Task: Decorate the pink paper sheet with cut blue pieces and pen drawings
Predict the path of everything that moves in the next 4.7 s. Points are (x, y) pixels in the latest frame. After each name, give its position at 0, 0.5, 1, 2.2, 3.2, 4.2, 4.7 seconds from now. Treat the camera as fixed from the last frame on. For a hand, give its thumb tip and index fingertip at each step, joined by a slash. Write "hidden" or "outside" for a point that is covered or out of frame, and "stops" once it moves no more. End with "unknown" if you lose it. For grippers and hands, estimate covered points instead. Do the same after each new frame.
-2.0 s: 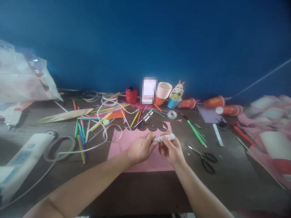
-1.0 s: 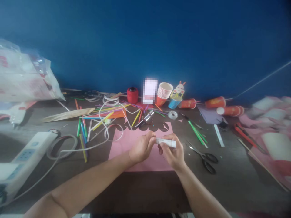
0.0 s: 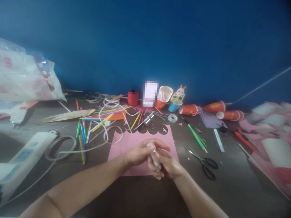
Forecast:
white glue stick: (155, 159) (160, 144) (168, 138) (169, 136) (170, 136) (167, 137) (167, 137)
small blue paper cutout: hidden (151, 143) (151, 143) hidden hidden hidden (159, 146)
left hand: (155, 146)/(164, 151) (138, 122)/(147, 131) (162, 157)/(161, 158) (150, 143)/(151, 143) (147, 142)/(147, 142) (157, 151)/(158, 151) (155, 158)/(159, 156)
right hand: (155, 153)/(150, 162) (156, 148)/(155, 147) (165, 140)/(166, 135) (170, 133)/(168, 135) (171, 134)/(169, 134) (169, 134)/(166, 135) (168, 134)/(166, 135)

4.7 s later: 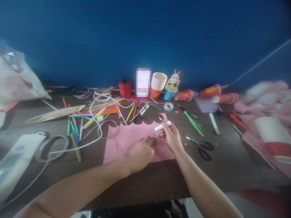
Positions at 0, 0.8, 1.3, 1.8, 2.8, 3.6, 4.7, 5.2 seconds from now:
white glue stick: (163, 126) (160, 131) (163, 129) (165, 124) (163, 132) (167, 137) (169, 138) (161, 140)
left hand: (152, 148)/(156, 146) (152, 148)/(156, 146) (152, 150)/(154, 147) (153, 151)/(156, 146) (154, 149)/(158, 145) (154, 135)/(155, 137) (151, 133)/(155, 135) (153, 134)/(156, 138)
right hand: (164, 123)/(162, 125) (158, 132)/(158, 133) (162, 129)/(161, 128) (162, 126)/(162, 123) (161, 134)/(161, 134) (167, 138)/(165, 135) (167, 141)/(165, 135) (161, 143)/(158, 137)

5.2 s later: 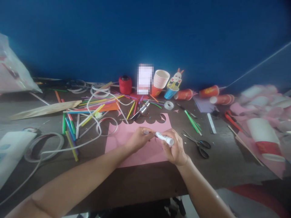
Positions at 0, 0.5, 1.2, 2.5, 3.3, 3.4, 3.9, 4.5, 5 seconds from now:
white glue stick: (165, 139) (165, 137) (166, 134) (164, 129) (161, 128) stops
small blue paper cutout: (154, 133) (155, 134) (156, 132) (157, 139) hidden hidden hidden hidden hidden
left hand: (155, 133)/(157, 137) (153, 137)/(159, 134) (155, 131)/(156, 135) (157, 138)/(159, 142) (158, 155)/(158, 150) (158, 156)/(158, 149) (160, 158)/(158, 152) stops
right hand: (164, 142)/(161, 136) (163, 140)/(160, 135) (164, 137)/(163, 131) (161, 139)/(160, 135) (165, 136)/(158, 130) (164, 135)/(156, 130) stops

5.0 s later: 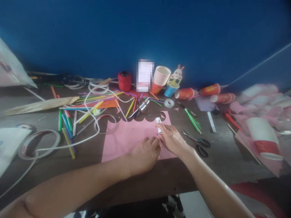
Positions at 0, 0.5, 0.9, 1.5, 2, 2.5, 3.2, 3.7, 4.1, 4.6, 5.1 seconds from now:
white glue stick: (159, 125) (162, 125) (165, 130) (165, 129) (167, 132) (167, 130) (176, 112) (171, 109) (174, 105) (175, 113) (207, 119)
left hand: (159, 156)/(157, 150) (159, 156)/(158, 147) (158, 155)/(158, 148) (158, 154)/(159, 149) (158, 155)/(158, 149) (159, 154)/(159, 147) (159, 151)/(160, 141) (157, 151)/(160, 142) (157, 150)/(160, 142) (157, 150)/(161, 141) (156, 148)/(161, 140)
right hand: (162, 135)/(155, 127) (163, 134)/(158, 127) (168, 138)/(160, 131) (168, 138)/(160, 130) (169, 140)/(161, 133) (169, 138)/(163, 132) (173, 114)/(173, 107) (169, 114)/(168, 106) (171, 112)/(170, 105) (173, 122)/(171, 114) (200, 125)/(203, 118)

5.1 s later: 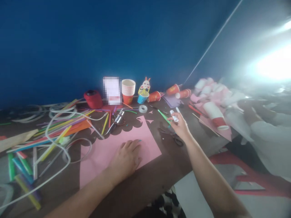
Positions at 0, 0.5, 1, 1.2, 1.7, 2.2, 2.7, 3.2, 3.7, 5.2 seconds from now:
white glue stick: (174, 116) (172, 121) (171, 120) (174, 119) (145, 130) (143, 135) (146, 132) (141, 134) (153, 127) (140, 133)
left hand: (139, 157)/(142, 147) (139, 154)/(141, 145) (136, 153)/(141, 144) (138, 153)/(142, 144) (135, 142)/(137, 141) (136, 143)/(139, 140) (134, 141)/(137, 142) (134, 145)/(137, 144) (132, 142)/(134, 145) (133, 143)/(134, 144)
right hand: (170, 122)/(171, 116) (171, 128)/(168, 122) (171, 126)/(168, 121) (170, 125)/(170, 119) (142, 136)/(140, 133) (139, 142)/(138, 139) (143, 140)/(141, 136) (139, 144)/(137, 138) (148, 136)/(150, 129) (138, 142)/(136, 137)

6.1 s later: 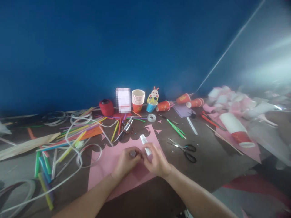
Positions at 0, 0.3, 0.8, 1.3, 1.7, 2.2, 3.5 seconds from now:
white glue stick: (146, 145) (146, 145) (147, 144) (147, 144) (151, 142) (150, 143) (150, 151)
small blue paper cutout: hidden hidden hidden hidden (146, 154) (145, 154) (141, 150)
left hand: (138, 156)/(142, 156) (140, 155)/(142, 156) (141, 154)/(143, 155) (143, 155)/(143, 156) (143, 154)/(144, 155) (142, 155)/(146, 154) (140, 150)/(143, 151)
right hand: (146, 156)/(142, 149) (146, 156)/(143, 150) (147, 155)/(143, 148) (149, 156)/(144, 146) (149, 156)/(148, 144) (148, 153)/(148, 143) (151, 155)/(147, 149)

